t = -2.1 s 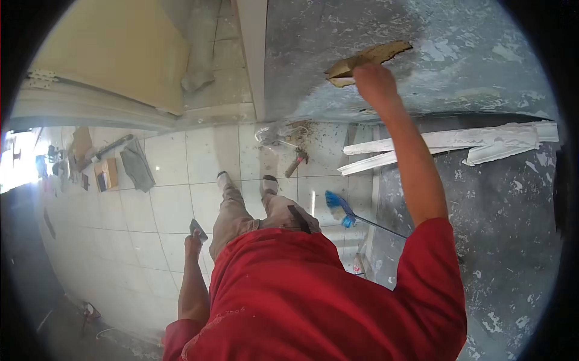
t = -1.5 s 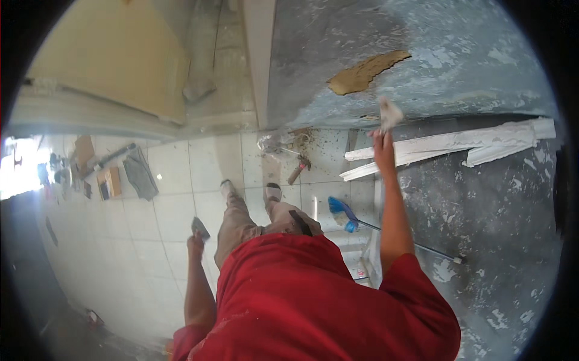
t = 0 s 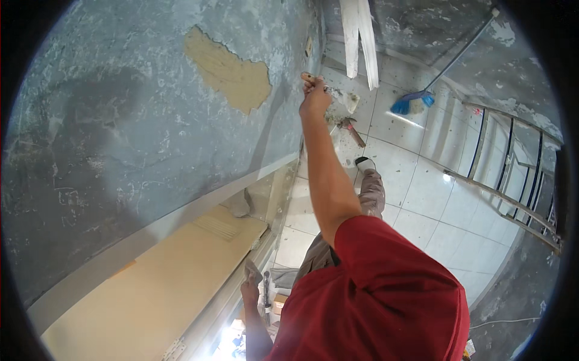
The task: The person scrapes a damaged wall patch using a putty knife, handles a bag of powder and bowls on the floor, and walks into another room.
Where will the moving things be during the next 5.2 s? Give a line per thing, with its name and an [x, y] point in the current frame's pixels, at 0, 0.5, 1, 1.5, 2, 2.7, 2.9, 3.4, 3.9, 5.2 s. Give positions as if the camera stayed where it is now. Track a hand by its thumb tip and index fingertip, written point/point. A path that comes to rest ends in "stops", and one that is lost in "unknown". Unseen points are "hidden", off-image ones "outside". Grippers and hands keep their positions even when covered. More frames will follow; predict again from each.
putty knife with wooden handle: [333, 92] [327, 86] [300, 72] [284, 108] [255, 98] [283, 93] [262, 90] [278, 84] [263, 87] [276, 80]
small bag of gray powder: [252, 273] [253, 275] [254, 269] [258, 265] [261, 270] [262, 270] [265, 271] [268, 271] [262, 271] [272, 274]
left hand: [251, 276]/[255, 278] [255, 279]/[259, 281] [252, 274]/[255, 276] [256, 267]/[261, 273] [259, 273]/[263, 275] [261, 272]/[266, 272] [264, 272]/[269, 273] [266, 273]/[271, 277] [262, 273]/[265, 276] [269, 276]/[274, 279]
right hand: [308, 80]/[300, 82] [301, 73]/[295, 74] [279, 73]/[274, 78] [280, 117]/[284, 110] [256, 117]/[261, 98] [279, 104]/[283, 91] [264, 111]/[268, 94] [286, 105]/[287, 88] [266, 112]/[268, 92] [285, 87]/[282, 77]

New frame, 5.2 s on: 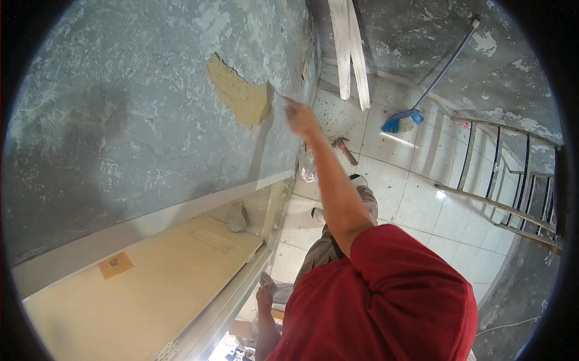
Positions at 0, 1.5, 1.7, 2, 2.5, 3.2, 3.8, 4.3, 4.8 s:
putty knife with wooden handle: [282, 97] [304, 107] [330, 112] [324, 106] [303, 115] [321, 109] [308, 97] [328, 101] [311, 94]
small bag of gray powder: [268, 282] [258, 275] [256, 274] [262, 281] [253, 270] [255, 276] [257, 277] [258, 276] [257, 268]
left hand: [264, 284]/[269, 287] [256, 279]/[259, 281] [254, 277]/[259, 279] [259, 285]/[262, 288] [251, 276]/[255, 277] [252, 280]/[255, 285] [255, 283]/[260, 288] [257, 278]/[261, 282] [255, 273]/[258, 276]
right hand: [290, 104]/[288, 95] [287, 102]/[283, 105] [307, 99]/[303, 101] [298, 101]/[294, 101] [281, 107]/[278, 108] [288, 100]/[286, 102] [284, 97]/[283, 98] [294, 89]/[291, 89] [290, 110]/[292, 116]

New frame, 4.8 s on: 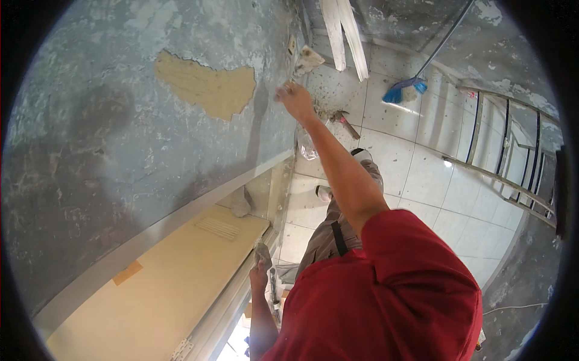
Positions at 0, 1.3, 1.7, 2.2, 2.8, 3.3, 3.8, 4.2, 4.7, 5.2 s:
putty knife with wooden handle: [299, 69] [278, 103] [252, 98] [269, 97] [255, 101] [289, 102] [262, 95] [269, 93] [272, 96] [276, 109]
small bag of gray powder: [262, 255] [273, 253] [276, 257] [279, 261] [266, 256] [288, 274] [278, 250] [292, 264] [291, 255] [291, 262]
left hand: [260, 261]/[264, 263] [271, 255]/[275, 257] [274, 259]/[278, 262] [278, 261]/[281, 265] [265, 260]/[269, 260] [288, 274]/[290, 279] [276, 255]/[280, 256] [288, 264]/[291, 270] [289, 261]/[293, 260] [289, 263]/[292, 268]
right hand: [277, 90]/[281, 95] [277, 126]/[284, 104] [250, 127]/[259, 104] [274, 120]/[277, 99] [253, 128]/[260, 105] [296, 120]/[299, 100] [264, 121]/[268, 99] [272, 115]/[273, 98] [272, 115]/[276, 101] [272, 129]/[268, 109]

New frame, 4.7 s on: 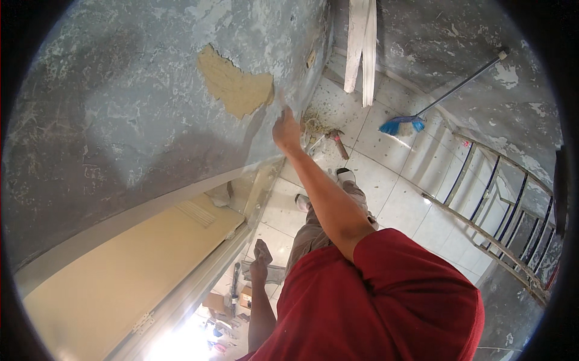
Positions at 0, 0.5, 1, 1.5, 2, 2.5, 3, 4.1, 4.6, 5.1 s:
putty knife with wooden handle: [283, 104] [284, 118] [285, 126] [300, 118] [288, 120] [316, 115] [303, 110] [279, 74] [330, 99] [334, 151]
small bag of gray powder: [262, 252] [260, 259] [257, 250] [262, 259] [261, 250] hidden hidden hidden [325, 285] [374, 309]
left hand: [260, 257]/[263, 258] [259, 259]/[261, 265] [255, 253]/[259, 255] [259, 261]/[261, 266] [258, 253]/[261, 254] [255, 269]/[258, 273] [245, 265]/[248, 267] [284, 261]/[285, 266] [324, 276]/[323, 273] [368, 309]/[369, 306]
right hand: [279, 121]/[285, 109] [276, 134]/[277, 115] [283, 141]/[285, 125] [295, 131]/[293, 120] [286, 136]/[283, 127] [306, 104]/[308, 107] [294, 101]/[290, 102] [256, 79]/[254, 85] [339, 100]/[341, 93] [349, 158]/[350, 154]

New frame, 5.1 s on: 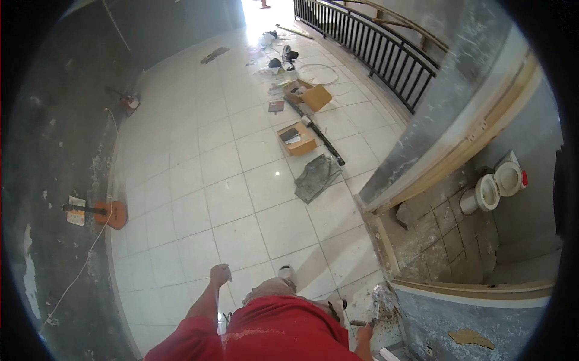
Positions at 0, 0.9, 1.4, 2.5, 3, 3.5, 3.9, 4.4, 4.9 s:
putty knife with wooden handle: [372, 324] [282, 127] [276, 126] [247, 61] [248, 48] [249, 45] [254, 64] [259, 72] [256, 67]
small bag of gray powder: [225, 273] [192, 187] [184, 158] [197, 70] [221, 43] [233, 48] [239, 54] [247, 55] [248, 55]
left hand: [231, 268]/[232, 269] [207, 240]/[207, 246] [184, 150]/[187, 155] [198, 65]/[195, 69] [224, 40]/[223, 43] [236, 46]/[235, 48] [242, 54]/[241, 55] [252, 53]/[252, 53] [262, 47]/[261, 48]
right hand: [359, 330]/[360, 332] [288, 144]/[297, 144] [280, 141]/[288, 141] [247, 70]/[250, 73] [247, 56]/[247, 58] [247, 51]/[247, 53] [253, 71]/[255, 73] [258, 80]/[261, 80] [261, 73]/[264, 73]

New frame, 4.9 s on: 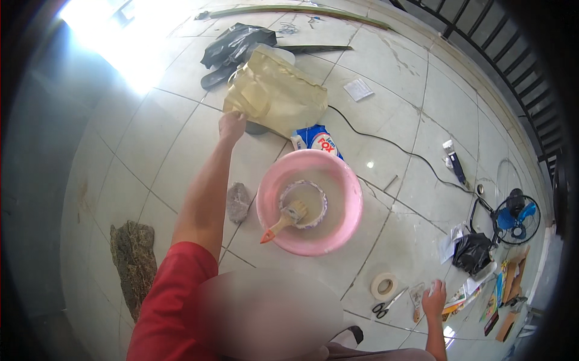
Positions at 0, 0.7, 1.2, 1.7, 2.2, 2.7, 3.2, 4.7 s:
clear bag of white powder: [281, 56] [262, 48] [262, 50] [372, 84] [437, 280] [422, 310] [420, 313] [412, 309]
small paint-stained bowl: [303, 204] [303, 204] [303, 204] [303, 204] [303, 204] [313, 209] [306, 192] [368, 254]
left hand: [244, 114]/[240, 117] [227, 142]/[211, 130] unknown
right hand: [429, 289]/[435, 280] [283, 51]/[291, 52] [280, 51]/[282, 51] [398, 77]/[404, 74] [454, 285]/[455, 285] [432, 322]/[434, 320] [429, 324]/[429, 323] [423, 323]/[423, 322]

